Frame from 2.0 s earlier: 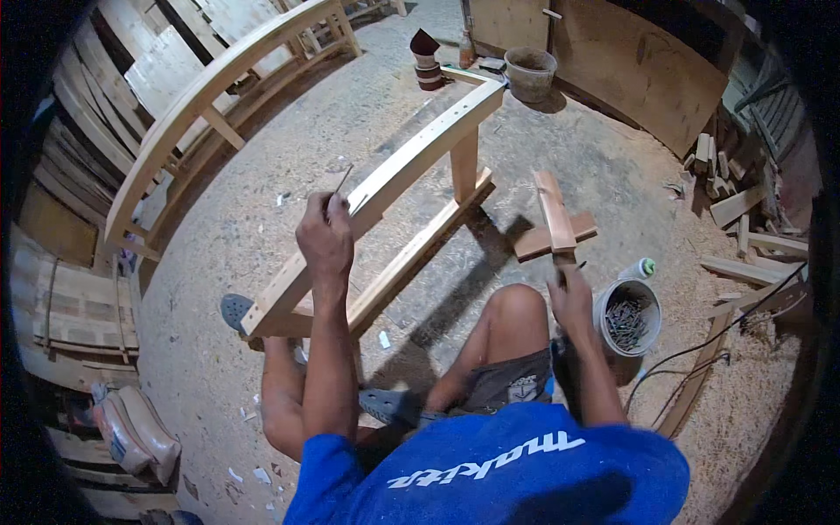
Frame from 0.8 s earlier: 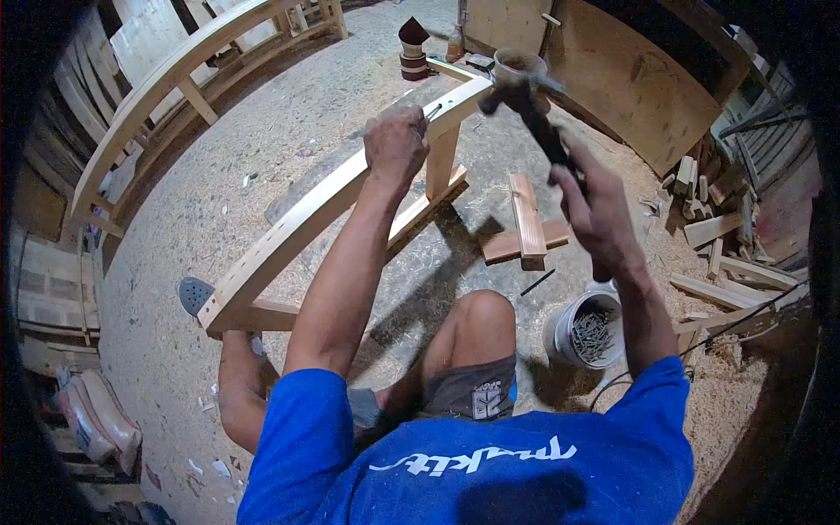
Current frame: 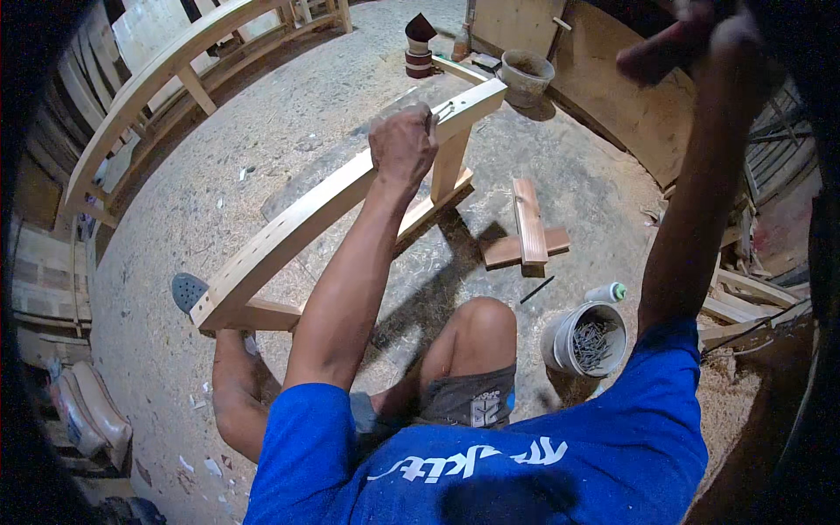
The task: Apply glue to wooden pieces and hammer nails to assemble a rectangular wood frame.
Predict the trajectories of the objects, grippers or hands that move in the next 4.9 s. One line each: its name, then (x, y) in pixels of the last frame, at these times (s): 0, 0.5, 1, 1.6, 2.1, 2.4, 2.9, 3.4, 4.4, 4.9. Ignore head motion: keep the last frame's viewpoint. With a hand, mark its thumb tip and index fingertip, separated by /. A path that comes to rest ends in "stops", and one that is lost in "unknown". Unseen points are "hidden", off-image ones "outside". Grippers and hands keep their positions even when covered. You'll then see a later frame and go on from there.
rectangular wooden frame: (341, 190) (344, 188) (348, 189) (346, 187) (351, 181) (353, 180) (350, 183) (352, 183) (418, 158) (369, 195)
claw hammer: (676, 46) (527, 67) (647, 64) (633, 97) (597, 111) (604, 97) (522, 121) (541, 157) (526, 317) (526, 299)
long metal nail: (440, 113) (443, 114) (444, 113) (445, 114) (455, 104) (456, 107) (457, 111) (461, 107) (366, 128) (236, 215)
left hand: (437, 123)/(427, 127) (435, 124)/(427, 126) (433, 122)/(428, 124) (442, 113)/(430, 115) (449, 111)/(439, 113) (452, 113)/(441, 112) (459, 113)/(449, 110) (448, 117)/(450, 116) (400, 166)/(369, 158) (244, 250)/(234, 230)

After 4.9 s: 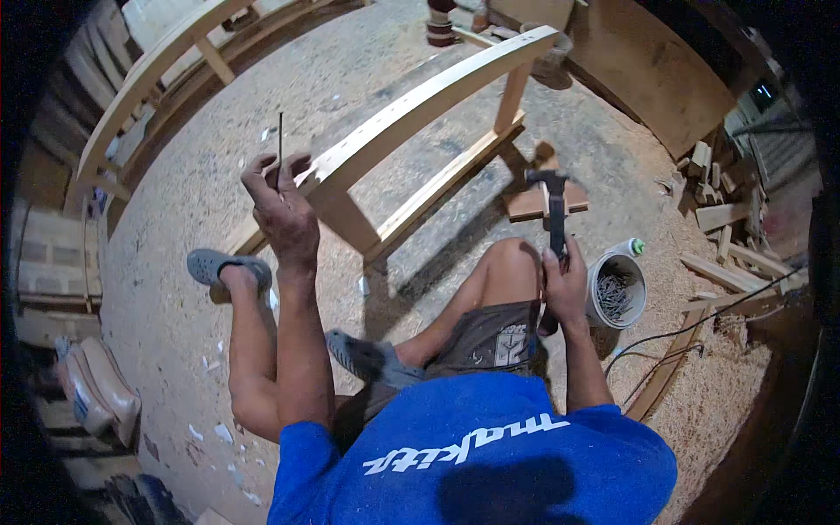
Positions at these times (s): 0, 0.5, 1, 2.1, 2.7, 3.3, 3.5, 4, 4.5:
rectangular wooden frame: (413, 121) (433, 121) (440, 120) (440, 114) (450, 114) (452, 111) (442, 116) stops
claw hammer: (555, 236) (443, 169) (388, 150) (381, 157) (409, 187) (416, 181) (389, 158) (352, 202) (350, 224)
long metal nail: (281, 136) (311, 179) (316, 190) (315, 189) (307, 203) (309, 204) (306, 203) (296, 207) (302, 202)
left hand: (286, 171)/(277, 151) (300, 193)/(297, 196) (308, 206)/(303, 208) (308, 205)/(303, 206) (295, 219)/(293, 223) (298, 221)/(296, 227) (297, 218)/(295, 224) (288, 215)/(281, 221) (296, 220)/(292, 225)
right hand: (548, 251)/(555, 232) (471, 195)/(472, 161) (456, 175)/(445, 129) (447, 168)/(433, 120) (446, 189)/(434, 153) (454, 187)/(444, 154) (450, 169)/(436, 127) (444, 230)/(417, 189) (414, 213)/(386, 179)

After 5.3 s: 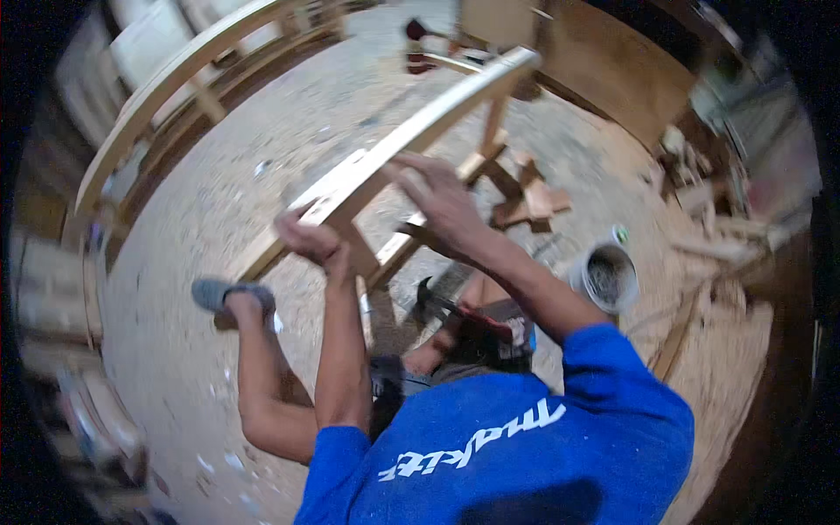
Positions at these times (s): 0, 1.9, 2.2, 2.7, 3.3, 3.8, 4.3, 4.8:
rectangular wooden frame: (420, 138) (734, 257) (716, 257) stops
long metal nail: hidden (252, 251) (475, 317) hidden hidden hidden hidden hidden
long pale wooden beam: (262, 243) (262, 243) (262, 243) (262, 243) (294, 212) (384, 200) (410, 238) (401, 244)
long pale wooden beam: (269, 255) (269, 255) (269, 255) (269, 255) (301, 220) (390, 209) (416, 249) (409, 257)
left hand: (286, 213)/(305, 211) (245, 273)/(251, 269) (459, 321)/(458, 316) (389, 290)/(385, 281) (285, 256)/(267, 235) (372, 239)/(360, 215) (399, 279)/(377, 257) (324, 338)/(303, 343)
right hand: (408, 226)/(399, 173) (771, 290)/(779, 311) (525, 335)/(528, 306) (619, 280)/(621, 272) (500, 257)/(506, 237) (500, 253)/(504, 233) (497, 232)/(503, 211) (470, 184)/(488, 168)

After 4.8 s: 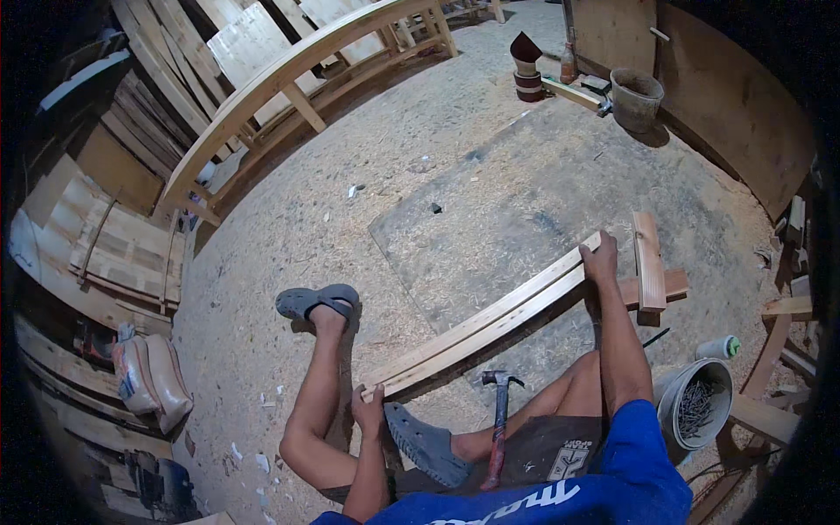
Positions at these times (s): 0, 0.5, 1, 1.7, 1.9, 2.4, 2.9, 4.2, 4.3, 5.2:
long pale wooden beam: (483, 318) (479, 321) (500, 292) (494, 297) (482, 301) (462, 311) (452, 309) (452, 309) (452, 309) (439, 302)
long pale wooden beam: (488, 335) (485, 335) (504, 303) (499, 311) (485, 315) (457, 326) (445, 325) (421, 323) (418, 319) (405, 321)
black pencil: (655, 337) (655, 337) (655, 337) (657, 326) (639, 335) (498, 310) (430, 316) (429, 313) (426, 306) (419, 326)
left hand: (381, 388)/(360, 386) (387, 376)/(372, 374) (388, 354)/(386, 353) (395, 359)/(390, 350) (396, 360)/(393, 351) (399, 359)/(395, 352) (402, 371)/(395, 363) (399, 365)/(392, 363) (397, 360)/(383, 356) (401, 332)/(401, 319)
right hand: (580, 248)/(602, 231) (584, 247)/(602, 237) (600, 224)/(615, 221) (655, 333)/(657, 329) (653, 333)/(655, 329) (507, 298)/(505, 300) (419, 341)/(428, 342) (420, 333)/(427, 335) (420, 324)/(426, 324) (416, 333)/(415, 326)

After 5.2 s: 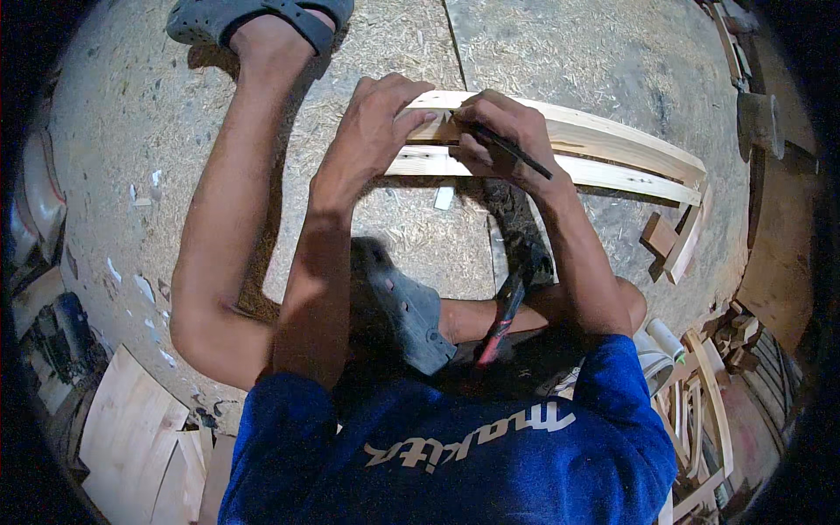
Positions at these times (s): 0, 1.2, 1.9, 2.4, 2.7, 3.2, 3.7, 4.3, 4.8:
long pale wooden beam: (551, 122) (537, 126) (611, 120) (583, 81) stops
long pale wooden beam: (562, 171) (562, 171) (615, 147) (568, 96) stops
black pencil: (508, 147) (597, 170) hidden hidden hidden hidden hidden hidden hidden
short wooden block: (688, 236) (688, 236) (688, 236) (688, 233) (688, 230) (608, 176) (520, 149) (568, 218) (571, 248)
white glue bottle with green cap: (665, 340) (665, 340) (665, 340) (665, 340) (665, 340) (665, 340) (689, 310) (753, 423) (726, 427)
left hand: (423, 113)/(429, 89) (434, 133)/(429, 101) (452, 108)/(473, 56) (478, 83)/(494, 19) (557, 147)/(575, 113) (665, 182)/(644, 156) (515, 164)/(510, 122) (574, 261)/(593, 227) (610, 292)/(621, 260)
right hand: (464, 137)/(469, 123) (570, 122)/(573, 105) (597, 328)/(606, 317) (658, 273)/(686, 280) (688, 264)/(686, 253) (677, 295)/(694, 287) (672, 323)/(686, 313) (764, 391)/(782, 323) (733, 384)/(740, 348)

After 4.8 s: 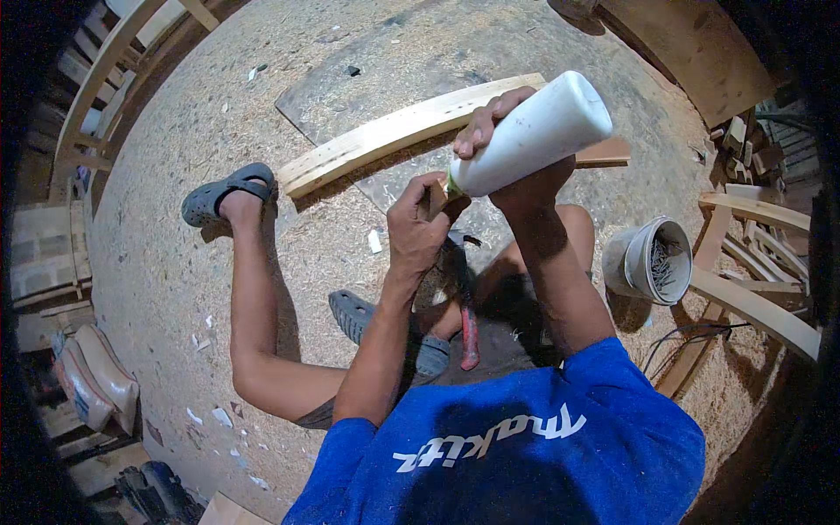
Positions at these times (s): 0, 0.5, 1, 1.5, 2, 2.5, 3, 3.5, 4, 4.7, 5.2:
long pale wooden beam: (404, 123) (404, 123) (404, 123) (404, 123) (420, 109) (350, 80) (324, 202) (330, 210) (316, 191) (304, 206) (307, 205)
short wooden block: (440, 207) (448, 201) (398, 190) (456, 154) (515, 150) (524, 142) (481, 157) (467, 165) (450, 179) (442, 182) (441, 185)
white glue bottle with green cap: (532, 135) (561, 127) (651, 203) (654, 196) stops
left hand: (461, 203)/(444, 180) (454, 204)/(441, 179) (395, 175)/(377, 158) (464, 130)/(445, 110) (408, 121)/(386, 115) (306, 106)/(303, 86) (279, 278)/(228, 259) (404, 187)/(362, 142) (415, 157)/(383, 117) (416, 158)/(390, 124) (414, 164)/(386, 135)
right hand: (572, 126)/(501, 109) (604, 129)/(539, 105) (652, 214)/(656, 193) (550, 161)/(552, 118) (513, 144)/(526, 126) (539, 118)/(546, 109) (494, 134)/(483, 99) (483, 171)/(457, 113) (459, 174)/(447, 135) (446, 166)/(432, 135) (444, 167)/(433, 135)

